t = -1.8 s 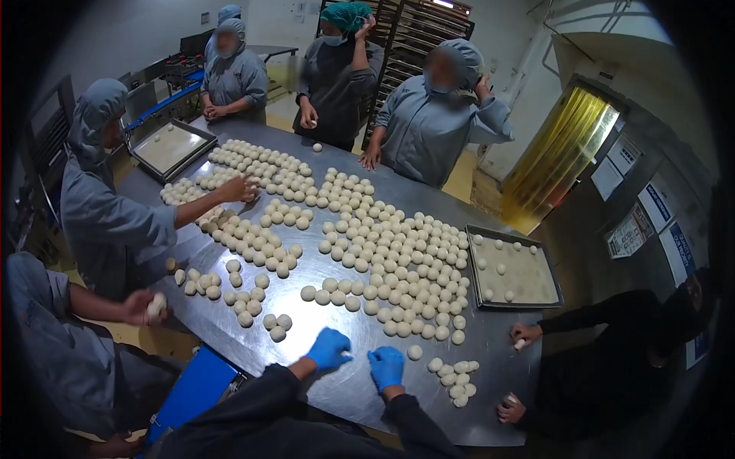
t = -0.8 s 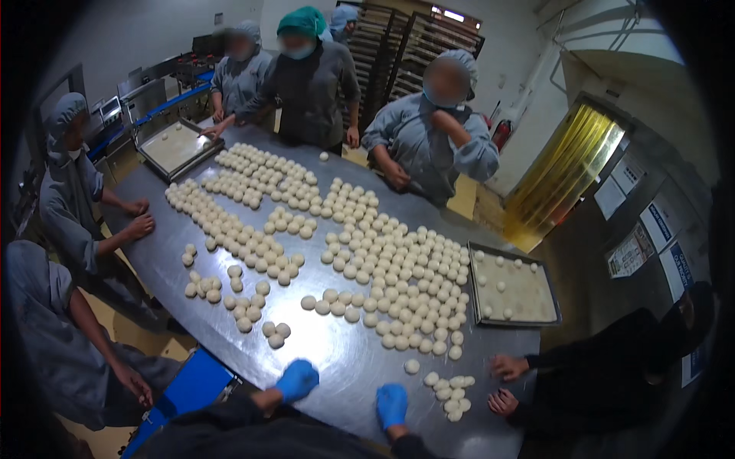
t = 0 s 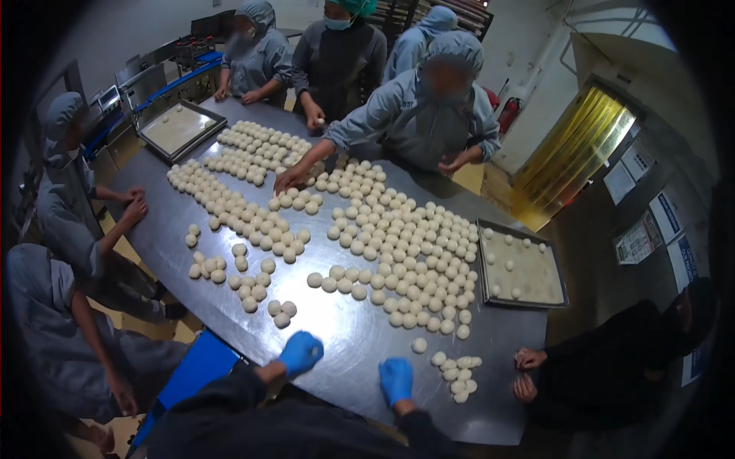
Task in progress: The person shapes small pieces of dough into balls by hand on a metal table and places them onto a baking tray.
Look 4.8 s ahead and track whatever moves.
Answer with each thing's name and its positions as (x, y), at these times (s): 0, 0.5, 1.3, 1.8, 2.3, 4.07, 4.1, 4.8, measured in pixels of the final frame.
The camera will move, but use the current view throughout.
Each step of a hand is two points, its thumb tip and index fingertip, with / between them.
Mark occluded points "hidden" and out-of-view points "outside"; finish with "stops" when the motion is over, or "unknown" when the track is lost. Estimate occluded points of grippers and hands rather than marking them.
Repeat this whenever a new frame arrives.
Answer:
white dough ball: hidden hidden (328, 366) (334, 351) (340, 335) (321, 342) (321, 342) (330, 341)
white dough ball: hidden hidden hidden hidden hidden (381, 353) (382, 354) (343, 346)
left hand: (326, 355)/(321, 356) (340, 357)/(336, 361) (340, 362)/(335, 362) (352, 351)/(346, 350) (349, 343)/(343, 340) (327, 358)/(325, 328) (324, 359)/(319, 327) (340, 356)/(348, 340)
right hand: (376, 364)/(382, 369) (370, 358)/(373, 361) (364, 357)/(368, 358) (359, 344)/(365, 347) (365, 334)/(370, 338) (373, 357)/(378, 345) (375, 357)/(380, 345) (383, 348)/(387, 341)

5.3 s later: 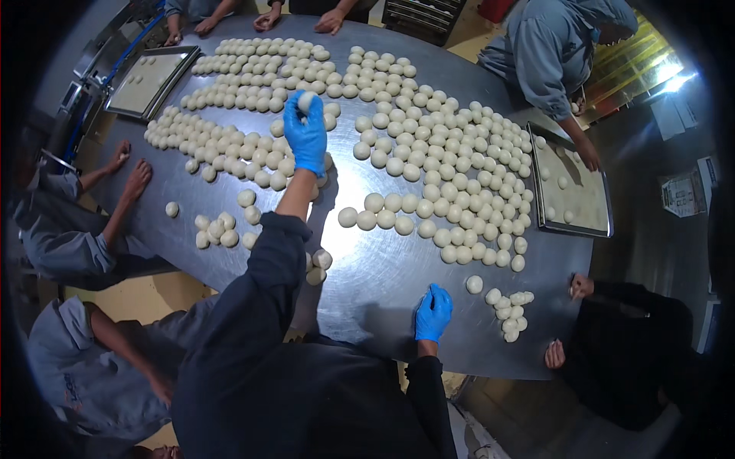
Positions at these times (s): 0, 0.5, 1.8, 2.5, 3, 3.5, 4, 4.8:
white dough ball: (305, 104) (351, 139) hidden hidden hidden hidden hidden hidden
white dough ball: (309, 100) (357, 139) hidden hidden hidden hidden hidden hidden
white dough ball: (323, 259) (323, 259) (357, 290) (400, 289) (371, 291) (387, 293) (404, 295) (397, 292)
white dough ball: (474, 285) (474, 285) (467, 319) (440, 291) (458, 303) hidden hidden hidden
left hand: (319, 101)/(311, 95) (363, 143)/(347, 131) (372, 292)/(366, 293) (404, 291)/(399, 288) (386, 296)/(379, 293) (387, 315)/(380, 315) (410, 299)/(404, 296) (401, 293)/(396, 292)
right hand: (428, 296)/(433, 286) (433, 292)/(449, 287) (453, 307)/(456, 312) (426, 282)/(432, 286) (442, 297)/(444, 300) (428, 307)/(430, 307) (420, 296)/(425, 298) (422, 290)/(430, 293)

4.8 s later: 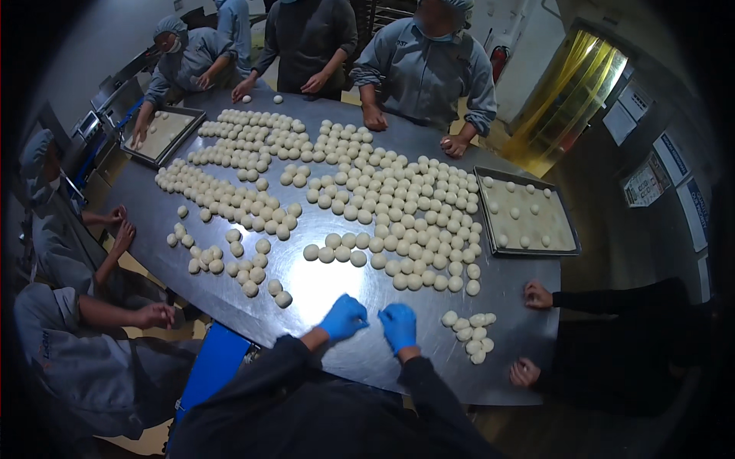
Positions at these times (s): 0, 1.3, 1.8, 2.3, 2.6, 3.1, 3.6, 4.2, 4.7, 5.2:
white dough ball: (355, 318) hidden hidden hidden (332, 328) (328, 321) (343, 263) hidden hidden hidden
white dough ball: hidden hidden hidden hidden hidden (387, 325) (354, 267) hidden hidden hidden
white dough ball: (276, 287) (276, 287) (276, 287) (276, 287) (276, 287) (276, 287) (276, 287) (276, 287) (275, 285) (317, 310)
white dough ball: (284, 298) (284, 298) (284, 298) (284, 298) (284, 298) (284, 298) (284, 298) (284, 298) (289, 297) (390, 332)
left hand: (361, 323)/(357, 323) (342, 333)/(338, 333) (353, 339)/(350, 338) (364, 323)/(360, 321) (340, 335)/(337, 334) (332, 340)/(332, 309) (358, 277)/(357, 263) (302, 230)/(296, 221) (281, 285)/(277, 280) (372, 342)/(373, 327)
right hand: (382, 321)/(390, 324) (395, 326)/(400, 328) (381, 328)/(385, 331) (376, 312)/(378, 312) (386, 334)/(386, 336) (376, 329)/(382, 318) (402, 329)/(405, 322) (401, 342)/(407, 337) (289, 304)/(298, 299) (392, 330)/(405, 328)

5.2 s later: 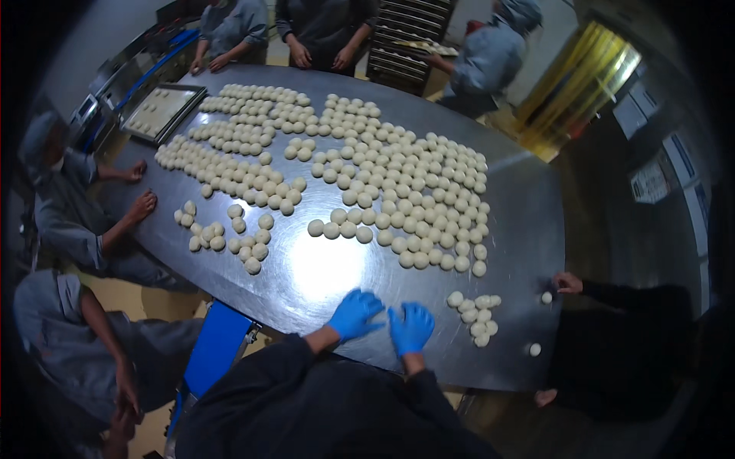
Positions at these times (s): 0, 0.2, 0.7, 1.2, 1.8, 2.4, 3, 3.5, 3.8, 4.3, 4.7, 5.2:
white dough ball: (320, 288) (337, 298) hidden hidden (338, 300) hidden hidden hidden hidden hidden hidden hidden
white dough ball: (394, 311) (433, 323) hidden hidden (419, 312) hidden hidden hidden hidden hidden hidden hidden
left hand: (375, 321)/(377, 306) (349, 308)/(343, 298) (349, 327)/(346, 328) (366, 325)/(362, 325) (347, 309)/(343, 310) (369, 320)/(363, 318) (342, 322)/(338, 322) (363, 325)/(358, 323) (344, 324)/(337, 322) (358, 313)/(352, 316) (363, 314)/(359, 312) (355, 291)/(350, 291)
right hand: (396, 310)/(408, 307) (417, 321)/(424, 323) (411, 324)/(414, 327) (387, 313)/(392, 316) (407, 313)/(409, 316) (381, 312)/(386, 314) (402, 316)/(405, 319) (384, 316)/(388, 319) (396, 311)/(402, 314) (376, 310)/(383, 312) (375, 303)/(381, 307) (389, 287)/(395, 291)

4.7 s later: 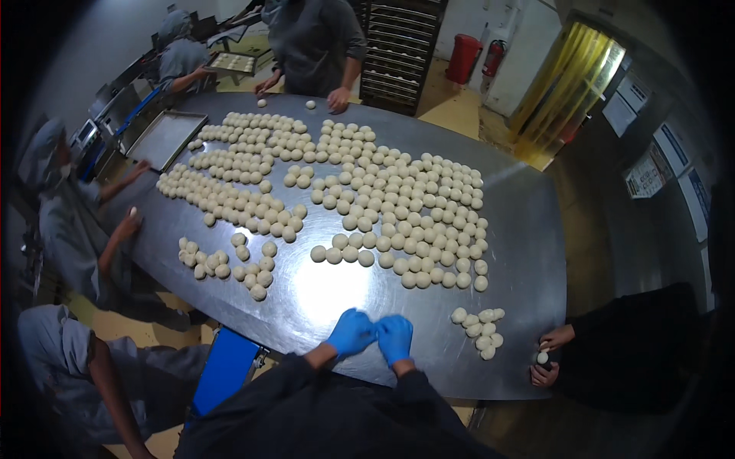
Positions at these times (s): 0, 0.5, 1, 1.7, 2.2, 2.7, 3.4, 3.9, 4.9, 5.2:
white dough ball: hidden hidden (332, 317) (334, 324) (318, 215) (332, 205) hidden hidden hidden hidden
white dough ball: hidden hidden (411, 320) (348, 324) (329, 216) (343, 219) hidden hidden hidden hidden
left hand: (369, 334)/(364, 333) (360, 313)/(354, 313) (342, 322)/(340, 322) (342, 339)/(343, 312) (333, 225)/(331, 210) (340, 216)/(343, 211) (277, 288)/(255, 270) (273, 290)/(269, 279) (363, 339)/(359, 337) (361, 346)/(357, 346)
right hand: (380, 323)/(386, 326) (393, 307)/(399, 310) (401, 323)/(405, 324) (344, 330)/(347, 313) (417, 335)/(420, 329) (423, 344)/(424, 338) (409, 335)/(411, 330) (370, 326)/(373, 319) (384, 343)/(392, 344) (386, 342)/(393, 345)

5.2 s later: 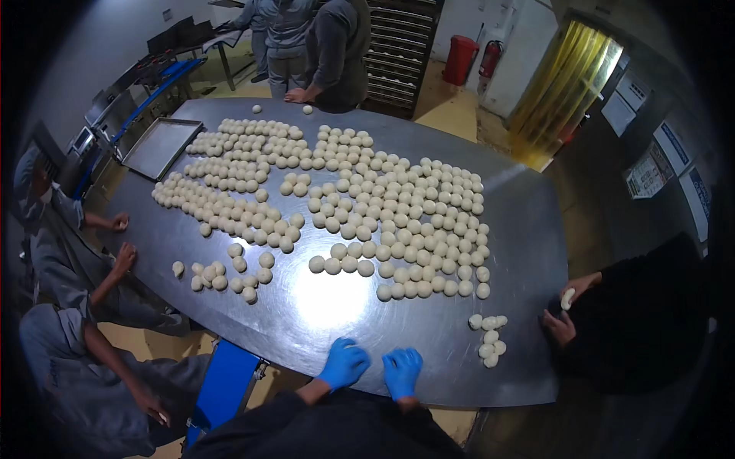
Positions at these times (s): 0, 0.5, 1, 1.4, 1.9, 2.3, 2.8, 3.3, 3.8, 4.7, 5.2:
white dough ball: hidden hidden (339, 330) hidden hidden hidden hidden (356, 326) hidden hidden (347, 341)
white dough ball: hidden hidden hidden hidden hidden hidden hidden (407, 327) hidden hidden (405, 347)
left hand: (363, 357)/(359, 357) (375, 339)/(368, 334) (354, 333)/(349, 337) (354, 337)/(349, 336) (361, 356)/(359, 358) (365, 357)/(361, 358) (378, 344)/(375, 344) (365, 333)/(361, 329) (350, 348)/(345, 349) (367, 351)/(363, 352) (355, 353)/(355, 342)
right hand: (389, 352)/(397, 355) (398, 335)/(406, 339) (414, 341)/(419, 345) (412, 341)/(419, 343) (409, 345)/(412, 348) (405, 354)/(406, 356) (391, 330)/(394, 333) (401, 329)/(404, 331) (405, 345)/(408, 345) (389, 345)/(393, 345) (399, 349)/(400, 343)

